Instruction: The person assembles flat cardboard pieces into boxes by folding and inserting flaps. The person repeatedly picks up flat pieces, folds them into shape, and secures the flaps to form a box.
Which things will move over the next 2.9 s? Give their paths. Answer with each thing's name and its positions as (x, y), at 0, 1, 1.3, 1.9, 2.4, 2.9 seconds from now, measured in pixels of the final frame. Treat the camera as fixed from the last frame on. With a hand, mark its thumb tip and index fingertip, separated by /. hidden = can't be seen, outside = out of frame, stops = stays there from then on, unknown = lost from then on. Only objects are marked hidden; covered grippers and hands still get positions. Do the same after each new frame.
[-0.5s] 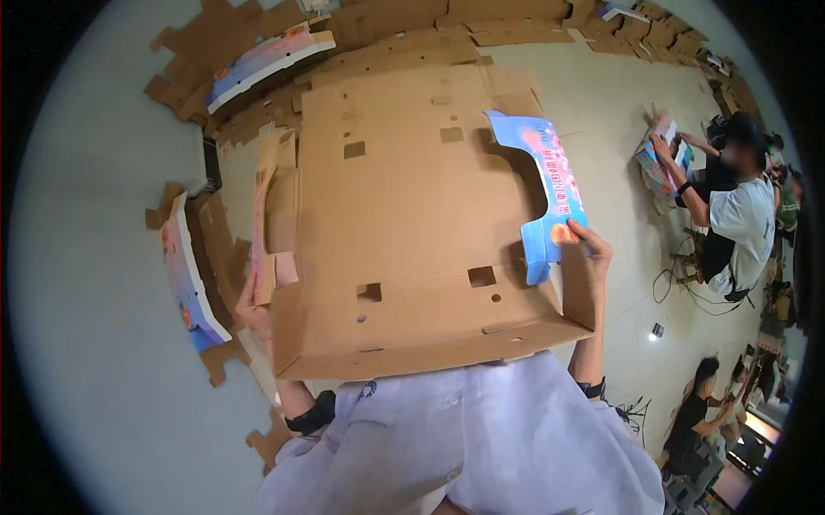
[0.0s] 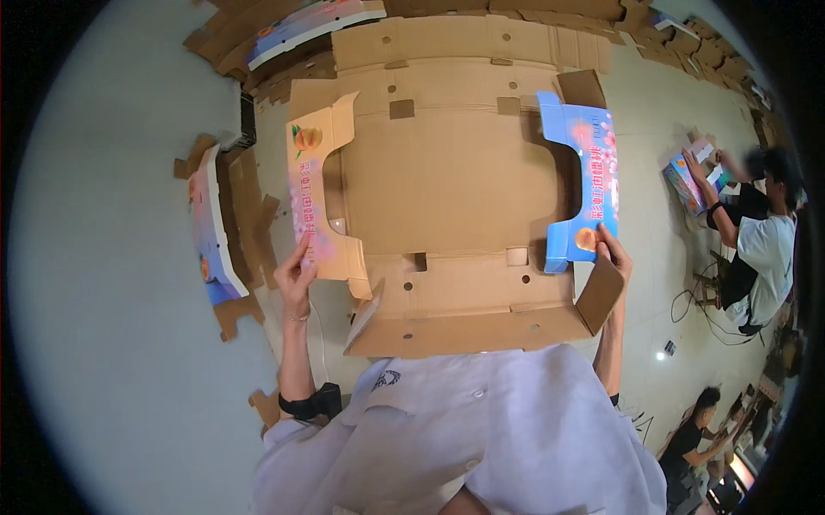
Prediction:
cardboard box blank with blue and peach printed flaps: (454, 191) (458, 184) (455, 183) (457, 190) (470, 204) (463, 203)
left hand: (315, 264)/(306, 235) (294, 236)/(304, 226) (288, 127)/(304, 120) (312, 89)/(355, 116) (411, 113)/(395, 134) (417, 203)/(421, 164)
right hand: (597, 243)/(600, 223) (617, 232)/(600, 222) (602, 126)/(586, 114) (571, 89)/(567, 116) (526, 110)/(532, 128) (508, 187)/(512, 141)

